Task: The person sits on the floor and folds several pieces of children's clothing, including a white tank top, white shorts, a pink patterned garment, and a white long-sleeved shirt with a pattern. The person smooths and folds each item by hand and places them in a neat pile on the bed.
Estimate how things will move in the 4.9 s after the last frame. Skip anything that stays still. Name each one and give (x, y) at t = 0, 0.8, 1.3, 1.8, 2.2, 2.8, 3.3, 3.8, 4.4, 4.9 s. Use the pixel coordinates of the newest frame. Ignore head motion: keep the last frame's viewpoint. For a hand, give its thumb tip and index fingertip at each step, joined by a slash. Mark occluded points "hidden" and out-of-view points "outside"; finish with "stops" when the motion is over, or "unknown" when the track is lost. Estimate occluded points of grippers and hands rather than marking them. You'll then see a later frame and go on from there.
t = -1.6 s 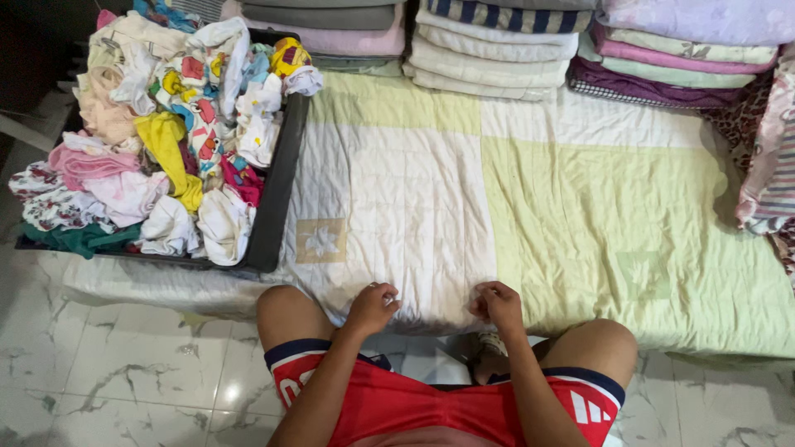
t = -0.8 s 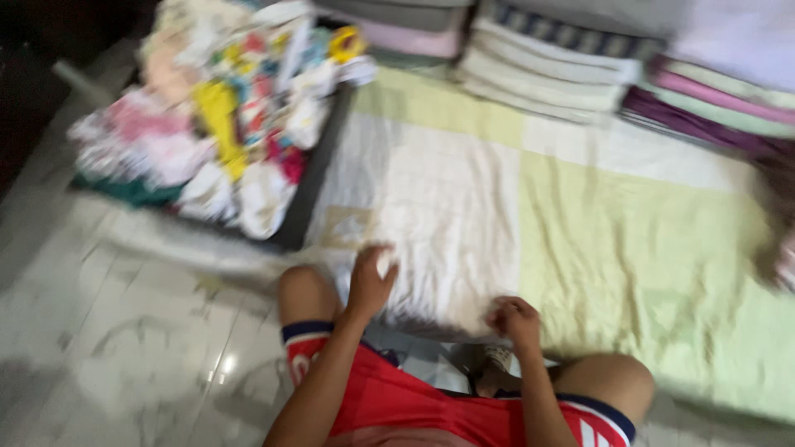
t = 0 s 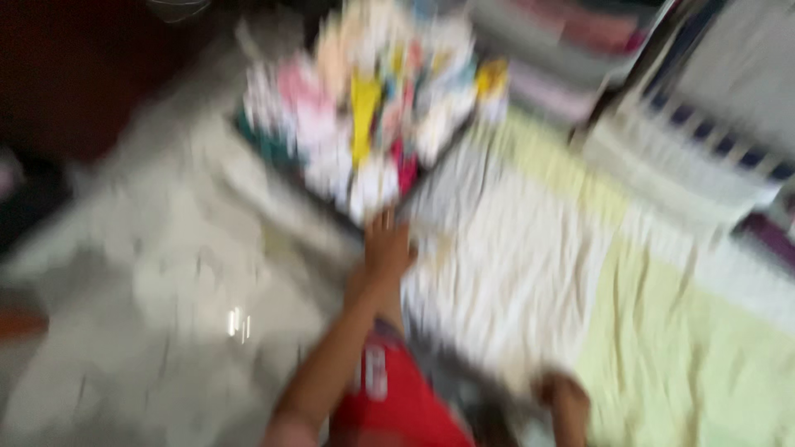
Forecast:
white tank top with pink trim and flower print: (374, 189) (374, 189) (384, 180) (525, 246) (516, 324) (538, 327) (520, 294) (526, 302) (524, 306) (559, 329)
left hand: (415, 246)/(409, 222) (415, 246)/(410, 224) (384, 188)/(379, 190) (494, 212)/(498, 205) (485, 320)/(485, 309) (514, 271)/(507, 264) (468, 296)/(459, 289) (505, 385)/(515, 359) (545, 367)/(545, 360) (537, 397)/(539, 386)
right hand: (555, 367)/(547, 366) (557, 371)/(547, 369) (557, 377)/(551, 378) (599, 368)/(565, 341) (590, 365)/(582, 357) (660, 351)/(665, 350) (539, 355)/(563, 358) (552, 388)/(565, 380) (534, 336)/(525, 329) (582, 303)/(574, 290)

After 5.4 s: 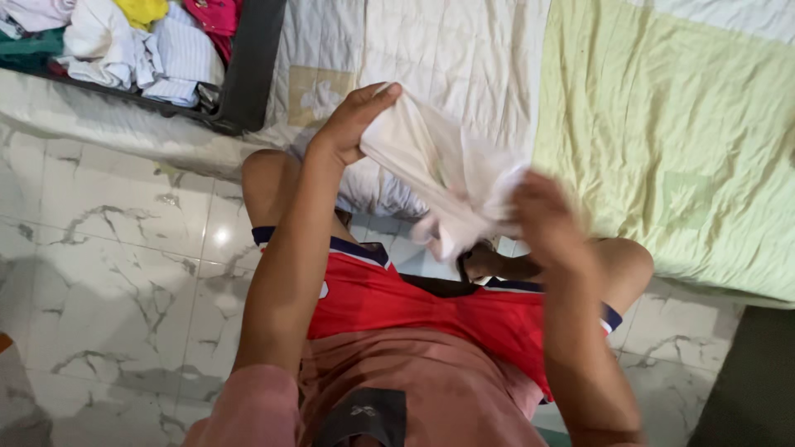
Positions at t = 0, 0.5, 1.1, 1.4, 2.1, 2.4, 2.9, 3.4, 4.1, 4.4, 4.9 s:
white tank top with pink trim and flower print: (445, 168) (524, 137) (474, 176) (476, 157) (522, 63) (517, 82) (547, 51) (467, 149) (512, 136) (521, 121) (495, 63)
left hand: (390, 92)/(404, 96) (451, 145)/(470, 144) (462, 149)/(483, 146) (449, 144)/(445, 124) (413, 28)/outside (416, 55)/(423, 40) (411, 69)/(411, 65) (375, 151)/(397, 119) (478, 101)/(464, 98) (520, 110)/(527, 89) unknown
right hand: (519, 192)/(512, 170) (618, 135)/(641, 104) (485, 178)/(492, 161) (523, 156)/(521, 139) (647, 70)/(652, 76) (596, 96)/(646, 61) (674, 65)/(693, 42) (543, 197)/(542, 195) (552, 160)/(574, 149) (518, 122)/(576, 93) (616, 108)/(625, 94)

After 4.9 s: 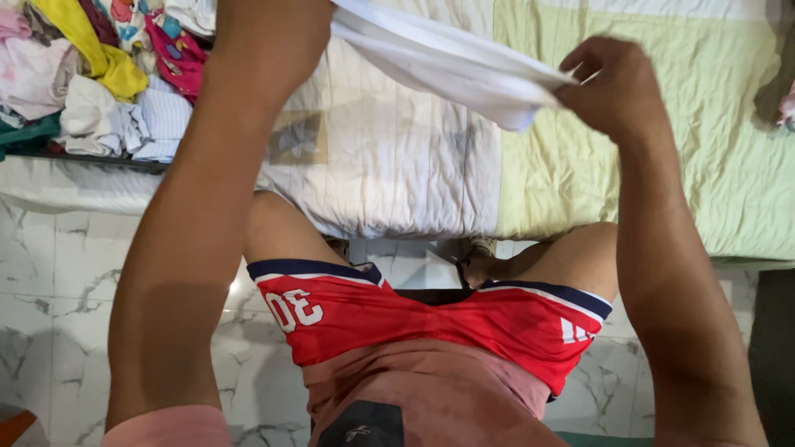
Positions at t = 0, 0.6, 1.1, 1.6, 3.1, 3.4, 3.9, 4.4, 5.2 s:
white tank top with pink trim and flower print: (447, 65) (431, 78) (430, 130) (426, 128) (428, 135) (435, 139) (436, 127) (433, 146) (422, 129)
right hand: (566, 86)/(571, 71) (524, 136)/(535, 123) (503, 194)/(500, 185) (478, 189)/(490, 179) (501, 211)/(501, 204) (524, 194)/(521, 196) (487, 77)/(492, 61) (502, 152)/(496, 138) (493, 109)/(505, 102)

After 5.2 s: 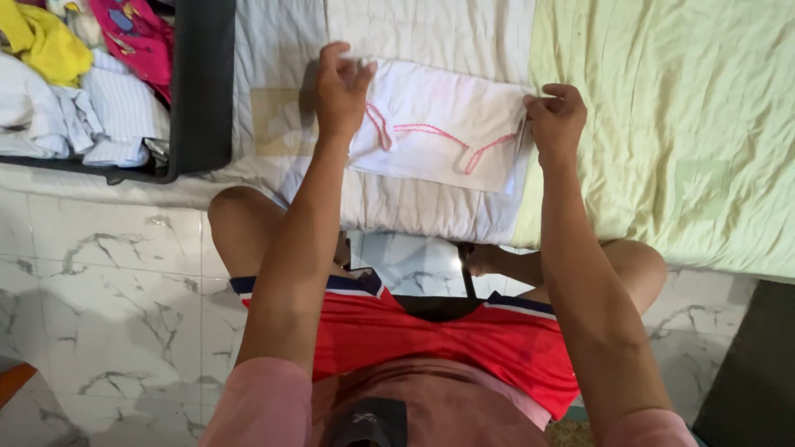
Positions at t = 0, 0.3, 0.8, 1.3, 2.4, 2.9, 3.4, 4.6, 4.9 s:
white tank top with pink trim and flower print: (437, 124) (447, 117) (426, 115) (437, 130) (382, 123) (381, 117) (379, 119) (415, 48) (420, 54)
left hand: (366, 64)/(350, 57) (411, 110)/(413, 83) (395, 106)/(376, 65) (449, 154)/(418, 101) (354, 161)/(358, 164) (353, 159)/(355, 168) (341, 144)/(328, 145) (419, 106)/(428, 93) (416, 66)/(392, 12)
right hand: (525, 100)/(540, 92) (529, 96)/(542, 80) (464, 109)/(482, 79) (512, 111)/(525, 84) (381, 61)/(370, 51) (380, 60)/(379, 54) (387, 60)/(390, 39) (458, 123)/(447, 103) (450, 124)/(446, 94)

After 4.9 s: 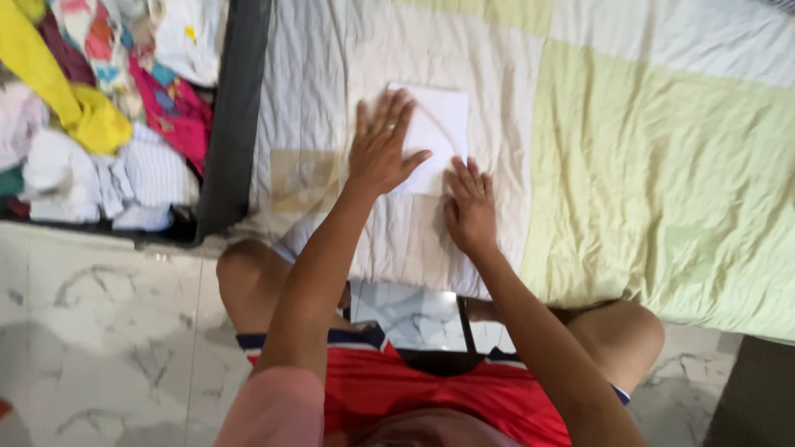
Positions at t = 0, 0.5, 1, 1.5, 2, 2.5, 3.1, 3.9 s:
white tank top with pink trim and flower print: (429, 137) (427, 145) (451, 188) (426, 233) (440, 10) (415, 50) (423, 60) (423, 60)
white garment with small yellow prints: (190, 37) (190, 37) (190, 37) (190, 37) (190, 37) (190, 37) (165, 15) (203, 96)
left hand: (424, 147)/(404, 100) (401, 185)/(387, 184) (423, 181)/(425, 174) (403, 217)/(401, 190) (394, 35)/(396, 11) (373, 103)/(372, 84) (172, 60)/(129, 41) (178, 144)/(152, 113)
right hand: (454, 200)/(452, 173) (456, 166)/(460, 169) (424, 229)/(421, 210) (450, 242)/(448, 222) (482, 72)/(482, 56) (442, 136)/(449, 105) (439, 259)/(435, 245) (447, 253)/(442, 241)

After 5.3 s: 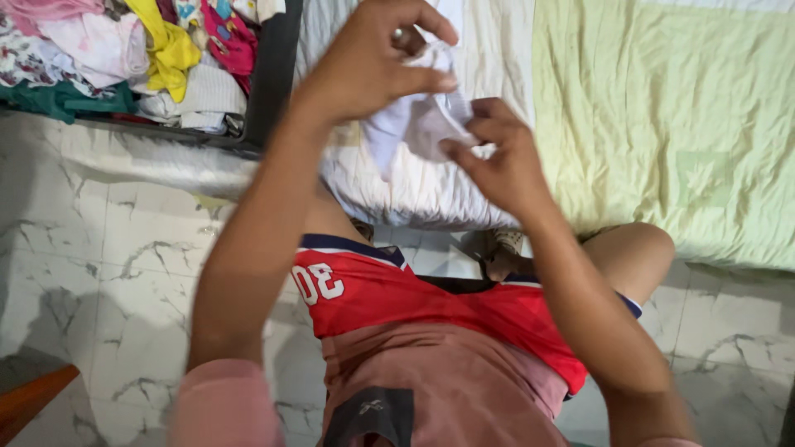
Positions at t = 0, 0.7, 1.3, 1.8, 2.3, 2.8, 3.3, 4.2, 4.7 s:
small white shorts: (420, 114) (477, 136) (472, 135) (454, 113) (463, 145) (430, 164) (462, 209) (448, 138) (467, 162)
left hand: (445, 87)/(447, 48) (461, 136)/(452, 131) (413, 118)/(420, 102) (448, 146)/(447, 133) (477, 199)/(484, 199) (388, 124)/(397, 124) (451, 202)/(460, 201) (499, 162)/(491, 153) (471, 166)/(471, 155)
right hand: (459, 141)/(460, 136) (505, 105)/(508, 101) (522, 139)/(531, 134) (463, 164)/(455, 165) (446, 114)/(430, 107) (471, 157)/(452, 142) (470, 136)/(459, 128) (475, 134)/(455, 129) (466, 132)/(447, 128)

